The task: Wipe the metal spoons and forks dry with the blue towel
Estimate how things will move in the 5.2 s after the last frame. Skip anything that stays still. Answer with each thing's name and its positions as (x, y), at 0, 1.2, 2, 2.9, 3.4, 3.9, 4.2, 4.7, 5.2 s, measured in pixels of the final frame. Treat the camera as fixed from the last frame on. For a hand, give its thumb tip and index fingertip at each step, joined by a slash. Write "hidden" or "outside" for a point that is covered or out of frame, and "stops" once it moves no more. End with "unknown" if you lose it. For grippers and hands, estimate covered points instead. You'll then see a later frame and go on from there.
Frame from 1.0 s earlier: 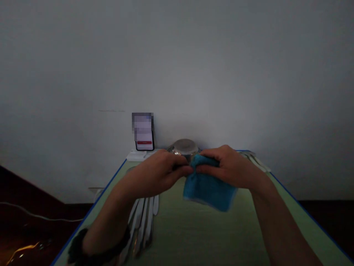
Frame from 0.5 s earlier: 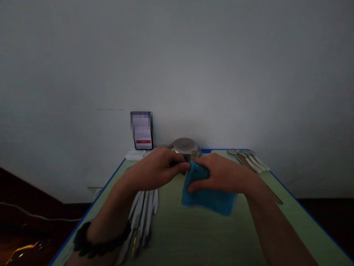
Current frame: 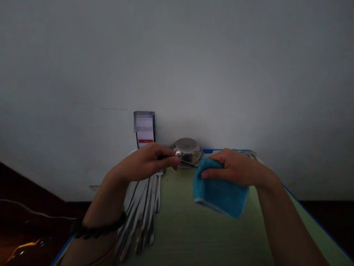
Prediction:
blue towel: (220, 191) (232, 197) (225, 194) (221, 200) (219, 201) (219, 189) (223, 189) (210, 161) (217, 166)
metal utensil: (188, 163) (195, 169) (190, 167) (190, 172) (191, 174) (179, 161) (175, 161) (186, 154) (190, 155)
left hand: (178, 161)/(173, 172) (184, 170)/(173, 182) (178, 169)/(175, 178) (187, 175)/(180, 187) (191, 176)/(181, 191) (165, 160)/(159, 174) (178, 166)/(172, 173) (191, 160)/(180, 164) (195, 161)/(180, 170)
right hand: (203, 177)/(209, 179) (213, 182)/(216, 179) (206, 178)/(214, 180) (199, 183)/(203, 182) (197, 185)/(200, 183) (203, 177)/(203, 173) (203, 169)/(206, 168) (206, 135)/(216, 151) (214, 133)/(228, 152)

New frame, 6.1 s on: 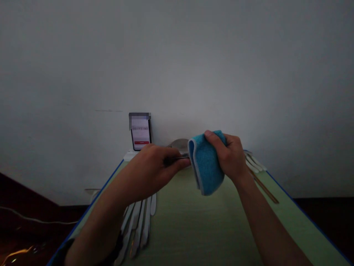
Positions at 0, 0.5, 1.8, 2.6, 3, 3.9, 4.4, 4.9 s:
blue towel: (206, 163) (214, 175) (224, 179) (209, 192) (210, 193) (205, 179) (212, 185) (217, 188)
metal utensil: (184, 156) (175, 152) (187, 161) (179, 169) (179, 168) (175, 162) (179, 165) (183, 168)
left hand: (190, 162)/(175, 174) (180, 157)/(176, 163) (182, 164)/(180, 163) (185, 171)/(184, 176) (185, 173)/(184, 177) (186, 165)/(180, 168) (184, 167)/(179, 169) (185, 171)/(179, 174)
right hand: (207, 132)/(221, 151) (202, 163)/(202, 159) (209, 166)/(208, 163) (190, 177)/(190, 177) (190, 180)/(189, 177) (193, 156)/(190, 158) (198, 172)/(197, 170) (202, 171)/(193, 168)

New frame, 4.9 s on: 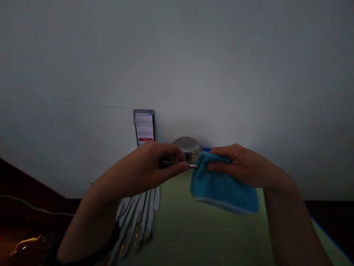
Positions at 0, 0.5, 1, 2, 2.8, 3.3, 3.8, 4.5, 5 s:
blue towel: (222, 186) (215, 178) (216, 176) (212, 153) (222, 131) (220, 135) (224, 176) (210, 188) (206, 199)
metal utensil: (188, 165) (181, 159) (185, 158) (186, 151) (202, 148) (195, 152) (187, 157) (181, 163) (178, 167)
left hand: (190, 168)/(184, 171) (185, 164)/(183, 166) (187, 163)/(184, 164) (183, 154)/(176, 169) (207, 154)/(204, 167) (208, 156)/(206, 169) (180, 137)/(180, 155) (199, 153)/(194, 164) (180, 148)/(173, 162)
right hand: (207, 168)/(197, 166) (204, 170)/(202, 159) (209, 160)/(205, 163) (211, 140)/(211, 144) (233, 122)/(221, 122) (225, 120)/(216, 120) (217, 161)/(210, 158) (198, 176)/(197, 174) (195, 188)/(195, 182)

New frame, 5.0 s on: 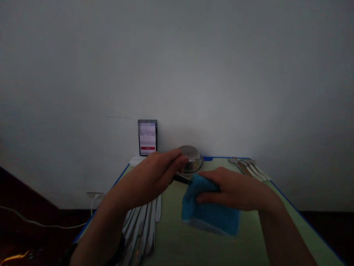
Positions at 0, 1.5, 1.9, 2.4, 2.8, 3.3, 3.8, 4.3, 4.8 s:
blue towel: (209, 210) (219, 170) (224, 190) (216, 174) (223, 193) (221, 185) (221, 187) stops
metal utensil: (183, 179) (189, 161) (191, 170) (190, 163) (193, 172) (191, 169) (191, 170) stops
left hand: (185, 161)/(178, 174) (184, 167)/(180, 173) (189, 172)/(184, 177) (190, 168)/(185, 172) (194, 174)/(187, 181) (195, 174)/(185, 179) (193, 175)/(182, 183) stops
right hand: (199, 199)/(198, 193) (215, 159)/(212, 158) (209, 176)/(209, 174) (211, 163)/(207, 162) (214, 181)/(209, 181) (210, 174)/(210, 176) (207, 174)/(210, 176) stops

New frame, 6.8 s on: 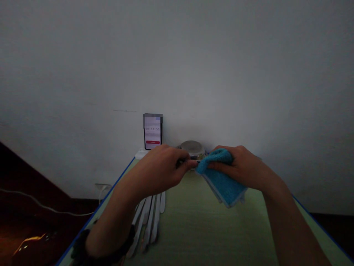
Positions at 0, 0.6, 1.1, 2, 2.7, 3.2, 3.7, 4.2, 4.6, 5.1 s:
left hand: (195, 165)/(184, 172) (196, 163)/(186, 170) (197, 163)/(189, 167) (192, 163)/(183, 168) (192, 164)/(183, 169) (196, 162)/(186, 164) stops

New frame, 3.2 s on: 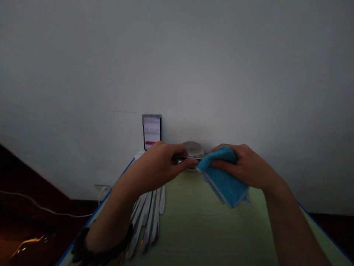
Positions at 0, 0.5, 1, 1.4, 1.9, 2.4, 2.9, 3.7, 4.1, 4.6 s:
blue towel: (225, 177) (225, 178) (225, 178) (225, 178) (224, 180) (222, 179) (225, 179) (228, 166) (229, 176) (227, 172)
left hand: (196, 162)/(186, 165) (196, 162)/(187, 162) (196, 162)/(186, 163) (196, 162)/(187, 163) (195, 163)/(186, 164) (195, 162)/(189, 165) (194, 162)/(188, 165) (193, 155)/(186, 159) (194, 157)/(185, 168) (196, 158)/(190, 164)
right hand: (211, 163)/(207, 159) (210, 163)/(206, 159) (210, 164)/(206, 159) (210, 164)/(207, 160) (213, 165)/(205, 159) (217, 163)/(206, 150) (215, 160)/(213, 166) (221, 151)/(219, 150) (218, 160)/(214, 158) (218, 152)/(219, 160)

